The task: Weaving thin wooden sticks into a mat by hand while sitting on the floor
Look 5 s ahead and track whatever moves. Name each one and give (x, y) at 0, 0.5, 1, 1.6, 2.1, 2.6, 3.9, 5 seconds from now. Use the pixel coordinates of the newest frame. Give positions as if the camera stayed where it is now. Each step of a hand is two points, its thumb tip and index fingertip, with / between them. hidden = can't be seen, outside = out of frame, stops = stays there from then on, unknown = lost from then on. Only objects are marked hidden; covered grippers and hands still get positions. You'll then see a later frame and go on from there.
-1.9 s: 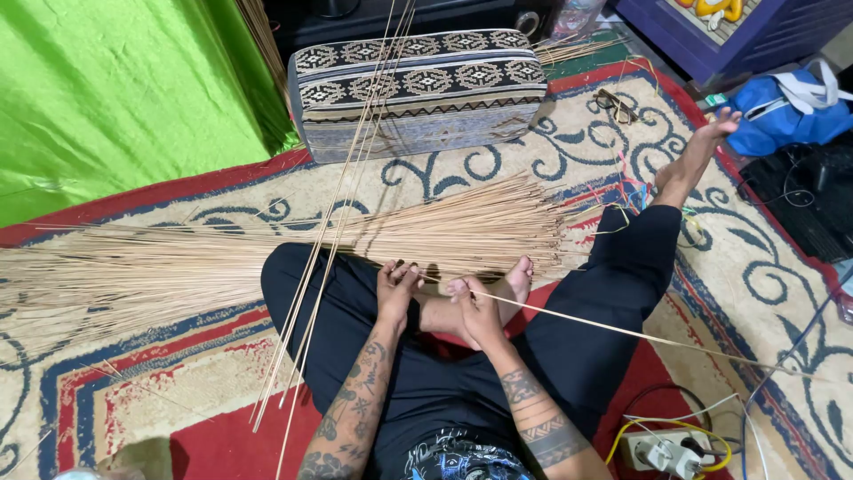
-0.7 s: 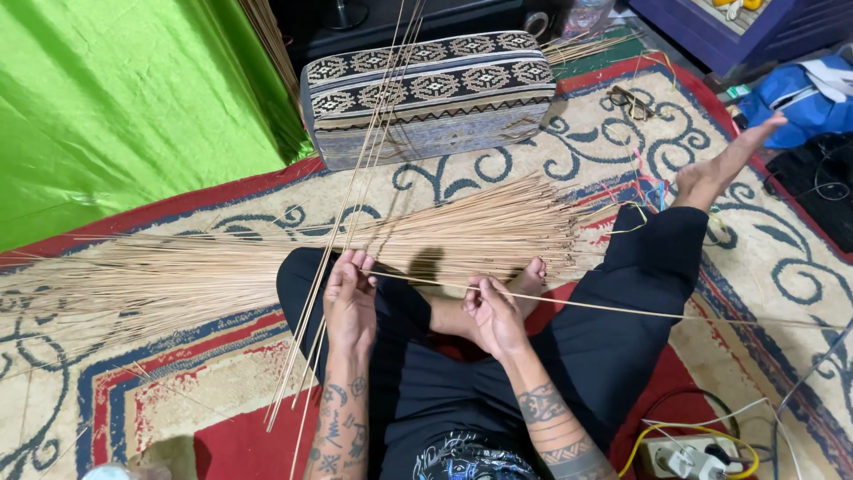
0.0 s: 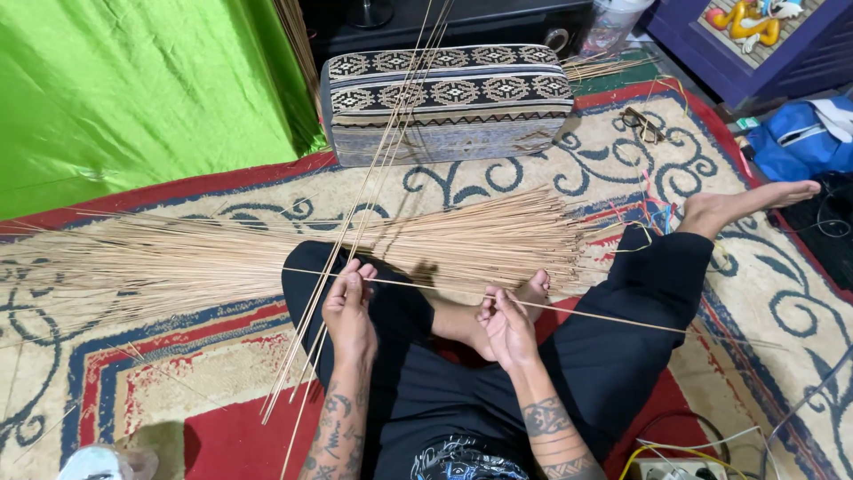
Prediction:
thin wooden stick: (533, 304) (554, 300) (542, 292) (588, 328) (546, 298) (421, 313) (662, 172) (403, 208)
left hand: (356, 273)/(357, 261) (383, 277)/(386, 269) (250, 288)/(252, 278) (408, 291)/(407, 281) (264, 285)/(266, 282) (430, 310)/(434, 299) (440, 323)/(438, 302) (385, 334)/(386, 323)
right hand: (499, 292)/(488, 287) (512, 290)/(503, 286) (546, 291)/(535, 288) (500, 303)/(486, 299) (557, 291)/(544, 287) (476, 302)/(464, 300) (524, 295)/(522, 273) (411, 322)/(404, 310)

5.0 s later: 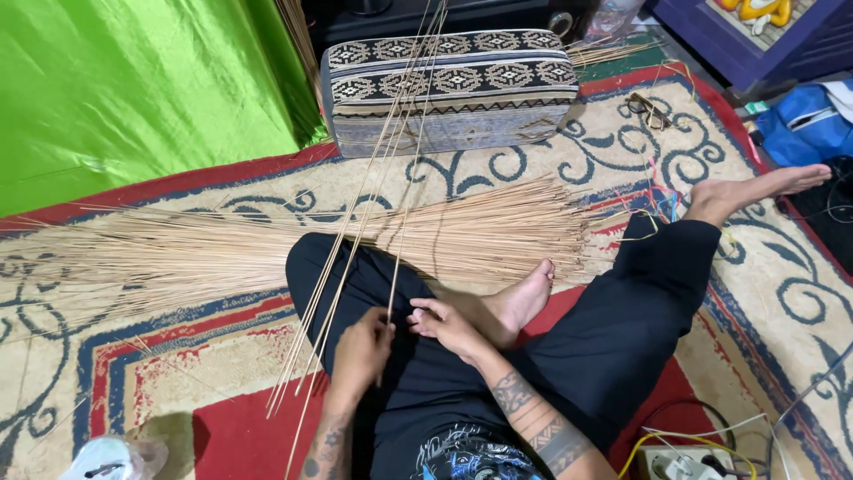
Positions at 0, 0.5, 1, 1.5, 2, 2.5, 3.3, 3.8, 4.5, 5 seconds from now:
thin wooden stick: hidden hidden hidden hidden (427, 261) (523, 280) (624, 304) (612, 335) (610, 287) (613, 306)
left hand: (392, 327)/(393, 316) (411, 299)/(406, 286) (440, 259)/(439, 253) (449, 261)/(450, 259) (444, 265)/(444, 262) (438, 265)/(443, 261) (484, 295)/(493, 295) (446, 268)/(441, 256) (427, 268)/(433, 260) (433, 267)/(438, 257)
right hand: (418, 314)/(410, 303) (469, 297)/(466, 296) (468, 304)/(466, 301) (471, 295)/(473, 290) (606, 276)/(588, 273) (593, 284)/(578, 282) (499, 285)/(498, 279) (534, 276)/(523, 272) (516, 278)/(512, 274) (502, 281)/(501, 278)

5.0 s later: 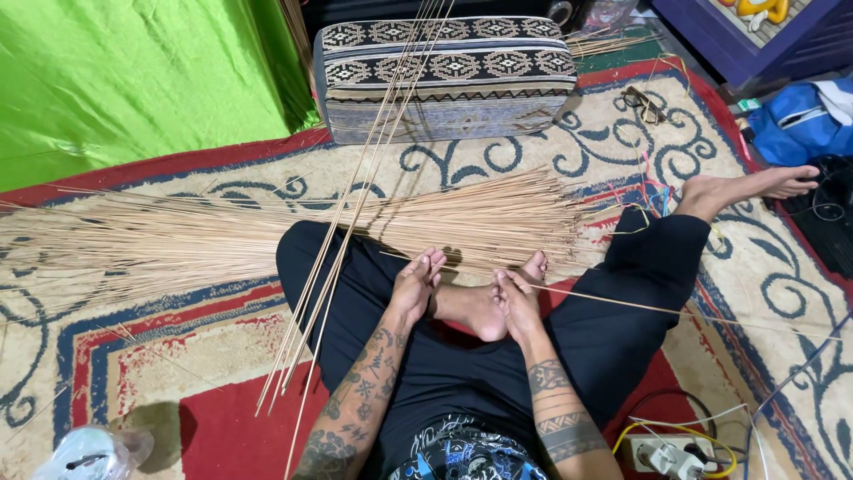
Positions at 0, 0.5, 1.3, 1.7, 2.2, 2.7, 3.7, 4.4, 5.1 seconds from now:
thin wooden stick: (606, 300) (607, 305) (601, 336) (605, 346) (595, 394) (554, 316) (312, 288) (257, 286) (525, 171)
left hand: (429, 257)/(434, 247) (437, 258)/(439, 251) (429, 253)/(432, 258) (437, 258)/(443, 251) (457, 277)/(462, 284) (267, 280)/(270, 271) (263, 277)/(279, 278) (240, 281)/(256, 275) (318, 271)/(324, 264)
right hand: (497, 273)/(497, 269) (488, 278)/(485, 272) (485, 278)/(471, 277) (486, 280)/(471, 280) (504, 313)/(486, 312) (523, 297)/(507, 297) (547, 296)/(577, 284) (482, 335)/(475, 330) (529, 302)/(516, 291)

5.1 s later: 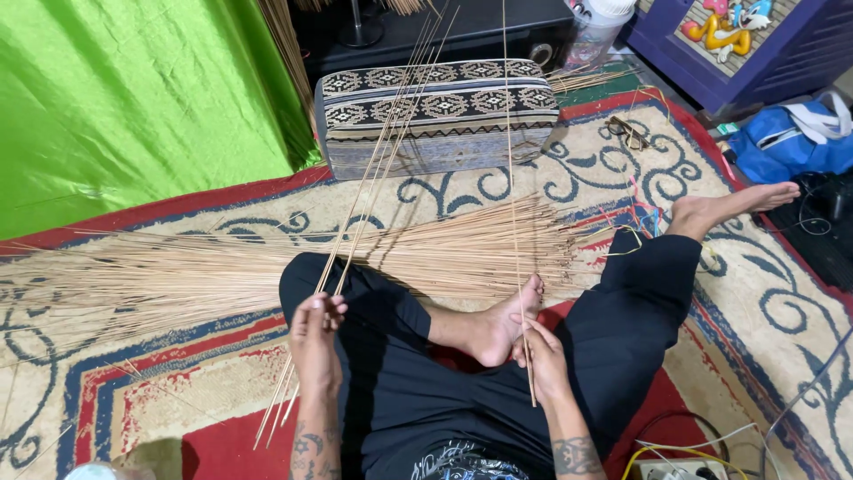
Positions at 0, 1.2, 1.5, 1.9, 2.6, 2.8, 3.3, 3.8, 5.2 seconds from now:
small bunch of thin wooden sticks: (356, 223) (356, 223) (356, 223) (357, 227) (569, 339) (604, 348) (601, 343) (606, 323) (391, 160)
thin wooden stick: (513, 200) (390, 397) (387, 293) hidden hidden hidden hidden hidden hidden
left hand: (319, 301)/(324, 295) (446, 375)/(440, 386) (381, 316)/(382, 307) (351, 290)/(322, 270) (402, 330)/(404, 332) (349, 301)/(347, 304) (330, 305)/(330, 291) (360, 305)/(391, 295) (352, 309)/(352, 320)
right hand: (525, 326)/(512, 316) (449, 363)/(443, 365) (478, 346)/(468, 341) (477, 348)/(468, 344) (645, 313)/(626, 331) (678, 331)/(665, 343) (674, 326)/(661, 335) (614, 301)/(597, 309) (434, 266)/(440, 266)

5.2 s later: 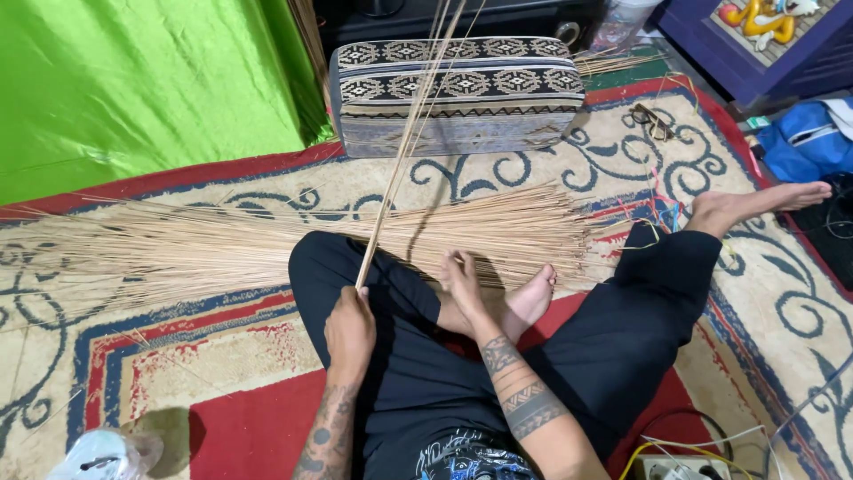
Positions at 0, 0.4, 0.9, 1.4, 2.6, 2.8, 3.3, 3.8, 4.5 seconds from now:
small bunch of thin wooden sticks: (408, 140) (361, 152) (368, 158) (376, 160) stops
thin wooden stick: hidden hidden hidden hidden (534, 281) (645, 305) (597, 290) (645, 299) (648, 329)
left hand: (361, 291)/(361, 302) (328, 263)/(318, 263) (336, 267)/(308, 248) (449, 276)/(452, 266) (433, 267)/(435, 260) (473, 280)/(479, 273) (453, 272)/(457, 265) (457, 279)/(469, 272) (436, 264)/(429, 254)
right hand: (445, 251)/(451, 252) (488, 273)/(483, 276) (478, 276)/(476, 276) (481, 284)/(479, 281) (560, 273)/(551, 270) (530, 275)/(527, 274) (532, 275)/(528, 272) (570, 280)/(558, 280) (549, 279)/(536, 279)

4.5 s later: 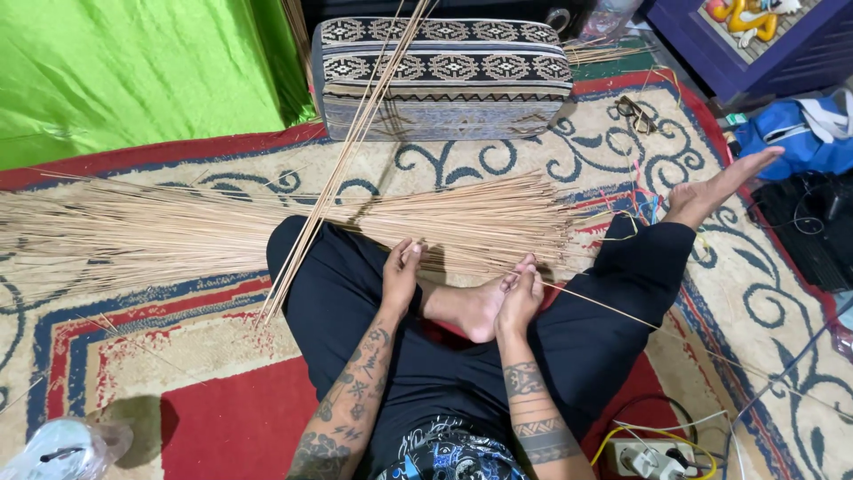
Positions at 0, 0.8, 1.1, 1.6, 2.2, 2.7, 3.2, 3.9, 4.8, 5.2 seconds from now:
thin wooden stick: (626, 316) (619, 312) (618, 310) (612, 310) (614, 292) (668, 296) (635, 281) (626, 314) (594, 363) (581, 361)
left hand: (420, 248)/(413, 238) (419, 250)/(419, 247) (416, 250)/(417, 244) (412, 247)/(414, 242) (413, 227)/(418, 220) (454, 282)/(477, 225) (441, 264)/(447, 229) (398, 242)/(421, 228) (458, 259)/(459, 243) (422, 248)/(422, 240)
right hand: (533, 266)/(520, 266) (477, 268)/(472, 268) (480, 266)/(471, 266) (491, 264)/(479, 264) (556, 252)/(537, 247) (535, 248)/(508, 243) (517, 252)/(500, 259) (480, 273)/(465, 254) (485, 271)/(478, 264) (469, 274)/(462, 262)

